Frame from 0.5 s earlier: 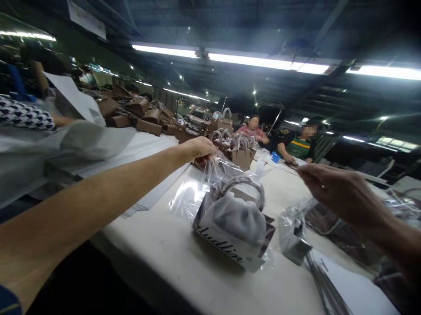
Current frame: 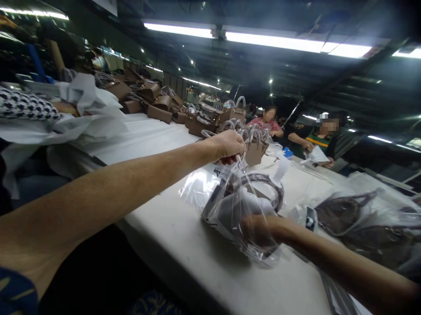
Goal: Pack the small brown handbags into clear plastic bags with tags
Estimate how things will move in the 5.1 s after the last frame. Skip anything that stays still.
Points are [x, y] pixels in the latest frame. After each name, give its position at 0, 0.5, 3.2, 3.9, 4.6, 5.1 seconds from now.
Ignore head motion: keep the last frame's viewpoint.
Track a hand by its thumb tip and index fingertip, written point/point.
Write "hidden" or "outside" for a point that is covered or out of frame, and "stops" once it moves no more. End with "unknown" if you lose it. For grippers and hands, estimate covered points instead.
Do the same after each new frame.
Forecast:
small brown handbag with white wrap: [240, 214] [243, 212] hidden outside stops
clear plastic bag: [242, 208] [244, 208] hidden outside stops
clear plastic bag: hidden hidden [222, 194] [225, 196] [228, 199] [232, 200]
left hand: [242, 153]/[246, 154] [237, 159]/[246, 160] [225, 213]/[229, 208] [218, 214]/[223, 215] [226, 222]/[226, 224] [244, 205]/[241, 209]
right hand: [252, 245]/[253, 249] [244, 246]/[244, 255] unknown

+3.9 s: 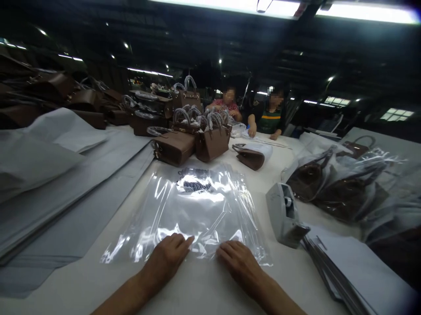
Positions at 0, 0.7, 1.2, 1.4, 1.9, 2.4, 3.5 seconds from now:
clear plastic bag: [191, 214] [193, 220] [198, 221] [197, 224] [197, 218] [195, 214] [197, 220]
white cardboard sheet with brown back: [362, 271] [362, 271] [362, 271] [362, 271] [362, 271] [388, 289] [391, 293]
left hand: [185, 249]/[192, 245] [198, 256]/[198, 259] [213, 229]/[211, 235] [226, 244]/[231, 243] [213, 232]/[216, 235] [211, 233]/[212, 236] [216, 238]/[214, 236]
right hand: [225, 257]/[218, 257] [240, 253]/[240, 259] [224, 254]/[223, 245] [209, 239]/[212, 218] [229, 278]/[230, 279] [347, 261]/[352, 261] [341, 254]/[341, 262]

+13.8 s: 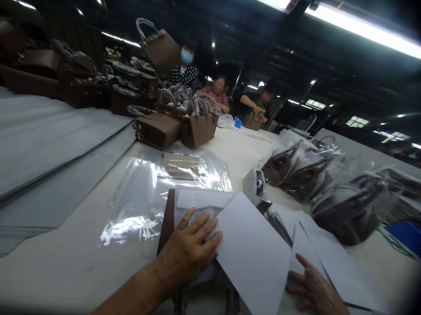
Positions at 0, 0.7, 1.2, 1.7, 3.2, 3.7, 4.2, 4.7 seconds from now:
small brown handbag with white wrap: [194, 232] [189, 235] [149, 237] [139, 225] [146, 217] stops
clear plastic bag: [168, 188] [168, 188] [168, 188] [168, 186] [170, 174] [167, 173] [168, 183] [169, 184]
white cardboard sheet: [253, 254] [215, 232] [190, 237] [178, 225] [176, 218] stops
left hand: [218, 249]/[224, 236] [180, 221]/[172, 201] [125, 249]/[128, 223] [116, 245]/[125, 216] [181, 178]/[185, 160] [144, 174]/[156, 165] [140, 182]/[137, 177] [144, 173]/[145, 172]
right hand: [298, 266]/[290, 256] [245, 218]/[242, 211] [236, 216]/[234, 212] [178, 203]/[181, 205] [200, 170]/[203, 179] [216, 186]/[210, 185] [224, 206]/[228, 204] [221, 201]/[224, 204]

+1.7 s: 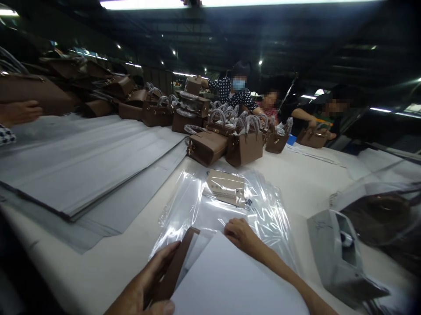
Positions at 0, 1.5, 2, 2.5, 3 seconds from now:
small brown handbag with white wrap: [191, 271] [198, 262] stops
clear plastic bag: [220, 219] [231, 213] [230, 212] [228, 223] [227, 222]
white cardboard sheet: [234, 284] [230, 271] stops
brown printed tag card: [226, 188] [238, 191] [227, 189] [229, 189] [229, 186]
left hand: [168, 294]/[176, 245] [233, 208]/[240, 187] [196, 197]/[208, 187] [191, 204]/[188, 197] [195, 195]/[196, 193]
right hand: [224, 236]/[227, 238] [257, 203]/[260, 215] [280, 231]/[269, 226] [292, 265]/[293, 258] [283, 252]/[285, 256]

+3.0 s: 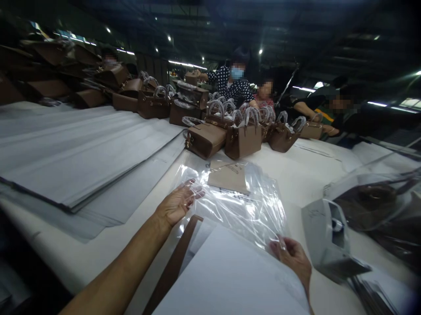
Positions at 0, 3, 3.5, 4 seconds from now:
small brown handbag with white wrap: [191, 267] [208, 261] [206, 262] [210, 269]
clear plastic bag: [227, 210] [235, 208] [231, 219] [250, 213]
white cardboard sheet: [234, 280] [230, 285] [233, 288] [230, 294]
brown printed tag card: [228, 178] [204, 187] [217, 192] [217, 190]
left hand: [195, 185]/[196, 184] [200, 236]/[187, 214] [199, 235]/[186, 218] [199, 231]/[189, 218]
right hand: [278, 237]/[280, 241] [283, 244]/[277, 234] unknown

